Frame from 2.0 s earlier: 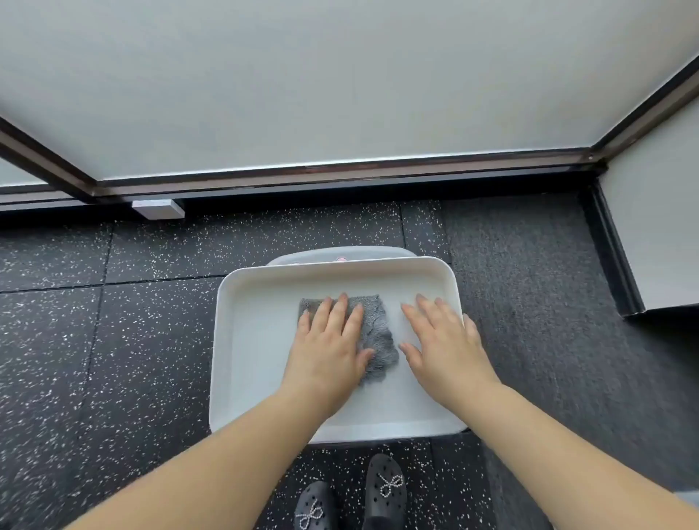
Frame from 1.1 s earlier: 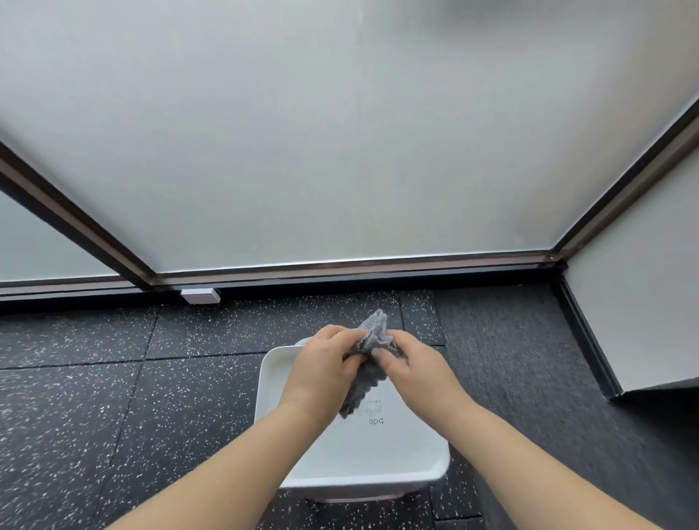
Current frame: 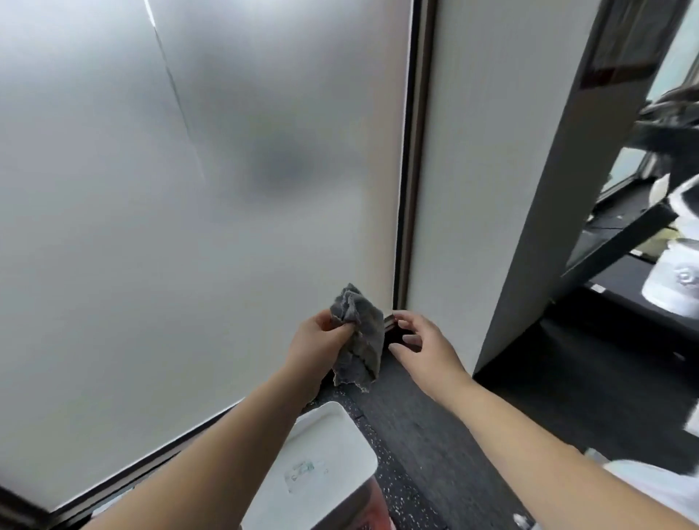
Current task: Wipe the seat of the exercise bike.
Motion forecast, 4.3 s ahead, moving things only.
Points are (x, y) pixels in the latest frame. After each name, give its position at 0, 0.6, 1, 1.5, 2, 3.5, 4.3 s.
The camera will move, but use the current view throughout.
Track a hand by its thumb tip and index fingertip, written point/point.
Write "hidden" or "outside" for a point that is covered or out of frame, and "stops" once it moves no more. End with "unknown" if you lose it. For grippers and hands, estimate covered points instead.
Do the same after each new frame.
gray cloth rag: (357, 337) outside outside hidden hidden hidden hidden
left hand: (356, 329)/(361, 322) outside outside unknown
right hand: (390, 345)/(390, 315) outside outside unknown

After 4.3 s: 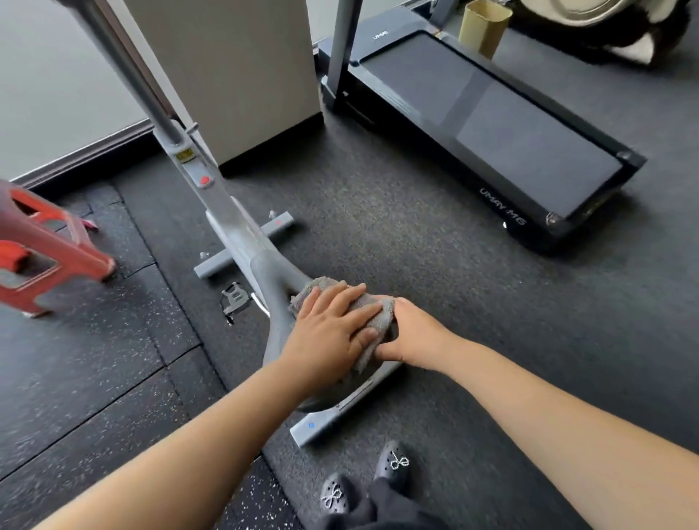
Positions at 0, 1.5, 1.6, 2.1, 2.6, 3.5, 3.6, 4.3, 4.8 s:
gray cloth rag: (347, 320) (253, 249) (259, 267) (249, 280) (293, 340) (273, 342) (273, 350) (346, 339) (321, 324)
left hand: (375, 330)/(378, 311) (248, 230)/(261, 249) (253, 253)/(261, 270) (245, 263)/(254, 268) (296, 351)/(273, 323) (268, 343)/(256, 333) (264, 355)/(255, 344) (349, 341)/(322, 328) (339, 324)/(314, 306)
right hand: (364, 352)/(358, 307) (346, 325)/(353, 285) (347, 325)/(354, 284) (344, 329)/(350, 293) (344, 326)/(349, 291) (351, 326)/(348, 290) (357, 326)/(347, 291) (380, 316)/(348, 295) (386, 313)/(348, 295)

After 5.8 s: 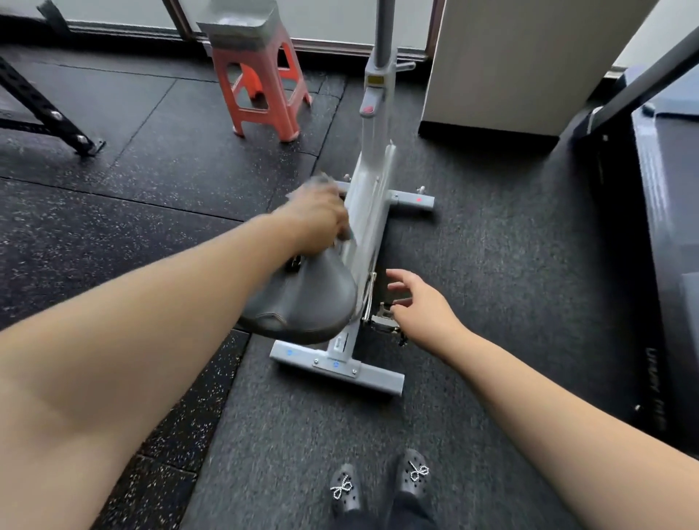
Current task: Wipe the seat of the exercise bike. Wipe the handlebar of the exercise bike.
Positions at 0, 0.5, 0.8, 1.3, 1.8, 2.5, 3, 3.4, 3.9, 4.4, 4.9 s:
gray cloth rag: (322, 197) (305, 306) (289, 293) (483, 256) outside outside outside outside outside outside outside
left hand: (343, 228)/(342, 234) (315, 352)/(335, 348) (272, 307)/(297, 295) (434, 207)/(451, 220) outside outside outside outside outside outside outside
right hand: (396, 305)/(385, 270) (387, 300)/(365, 261) (366, 294)/(360, 257) (504, 232)/(503, 225) outside outside outside outside outside outside outside

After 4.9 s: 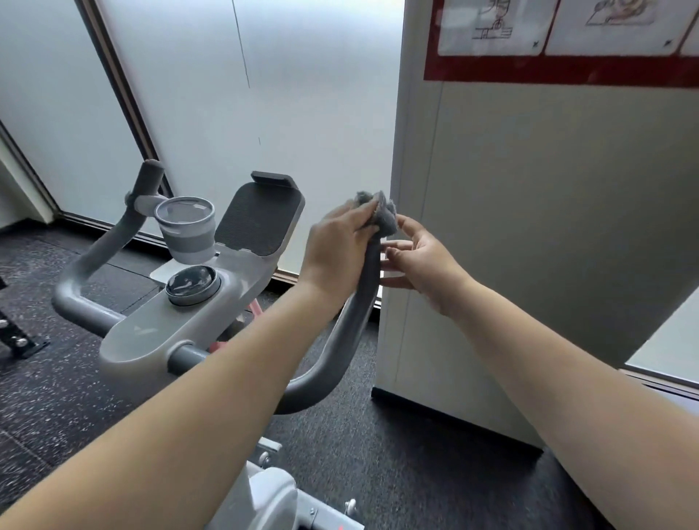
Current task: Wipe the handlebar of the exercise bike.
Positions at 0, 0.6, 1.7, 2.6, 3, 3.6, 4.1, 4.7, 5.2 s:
gray cloth rag: (374, 214) (379, 222) (364, 316) (372, 311) (305, 402) (273, 409) (368, 324) (396, 309) (342, 312)
left hand: (371, 227)/(379, 200) (372, 237)/(397, 206) (335, 308)/(382, 298) (351, 319)/(381, 303) (285, 402)/(318, 407) (244, 402)/(267, 432) (350, 335)/(370, 326) (377, 349)/(389, 292) (251, 312)/(261, 287)
right hand: (385, 249)/(380, 217) (416, 271)/(398, 229) (403, 271)/(381, 227) (355, 260)/(364, 226) (351, 291)/(362, 259) (353, 324)/(368, 302) (413, 350)/(400, 317) (370, 312)/(385, 283) (367, 310)/(365, 293)

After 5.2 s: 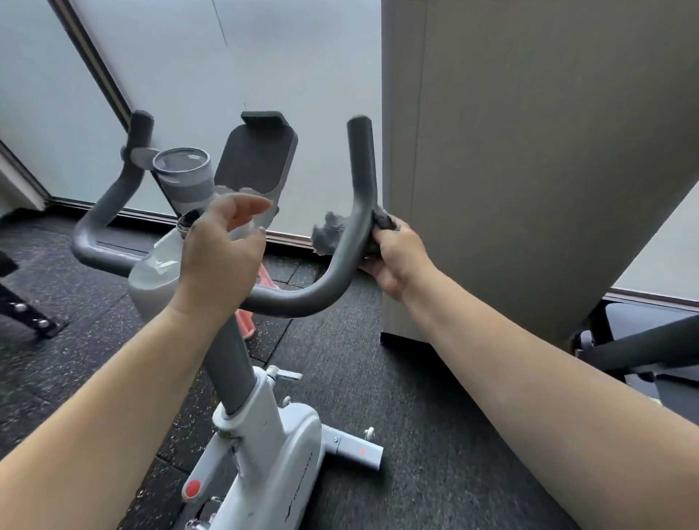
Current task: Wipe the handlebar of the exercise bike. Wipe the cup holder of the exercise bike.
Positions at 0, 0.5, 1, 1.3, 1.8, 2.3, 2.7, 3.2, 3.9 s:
gray cloth rag: (345, 233) (385, 248) (391, 237) (337, 190) (363, 266) (291, 308) (274, 274) (231, 278) (191, 261)
left hand: (262, 225)/(268, 202) (271, 225)/(290, 211) (331, 207)/(340, 186) (345, 183)/(339, 158) (362, 273)/(358, 238) (265, 309)/(314, 286) (268, 273)/(274, 236) (221, 273)/(227, 260) (190, 268)/(200, 230)
right hand: (368, 227)/(364, 214) (378, 249)/(387, 229) (392, 242)/(378, 210) (327, 217)/(324, 163) (361, 202)/(372, 169) (353, 217)/(373, 186) (332, 226)/(359, 210) (336, 229)/(360, 208) (283, 215)/(283, 190)

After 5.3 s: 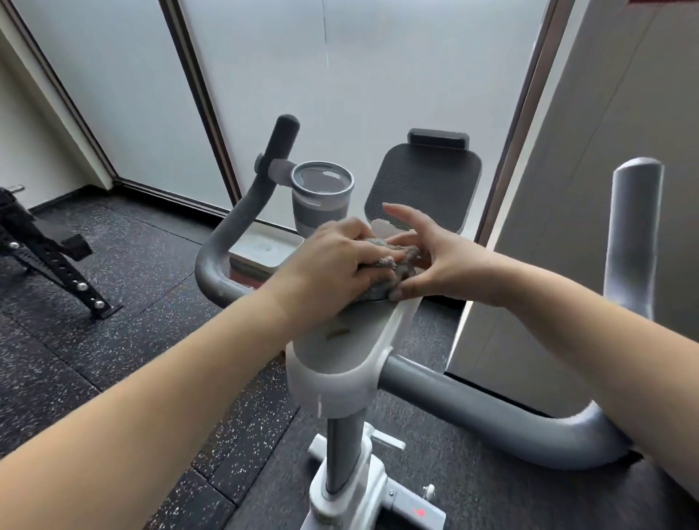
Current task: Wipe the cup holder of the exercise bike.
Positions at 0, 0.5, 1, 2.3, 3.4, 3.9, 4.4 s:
gray cloth rag: (384, 271) (384, 269) (371, 256) (320, 273) (394, 348) (365, 353) (278, 319)
left hand: (395, 272)/(402, 255) (386, 274)/(404, 261) (370, 267)/(384, 253) (352, 240)/(345, 259) (401, 370)/(405, 335) (373, 380)/(384, 337) (273, 330)/(294, 303)
right hand: (392, 299)/(382, 210) (394, 300)/(382, 211) (389, 299)/(381, 209) (476, 219)/(457, 178) (434, 249)/(399, 224) (382, 274)/(374, 236) (374, 241)/(357, 225)

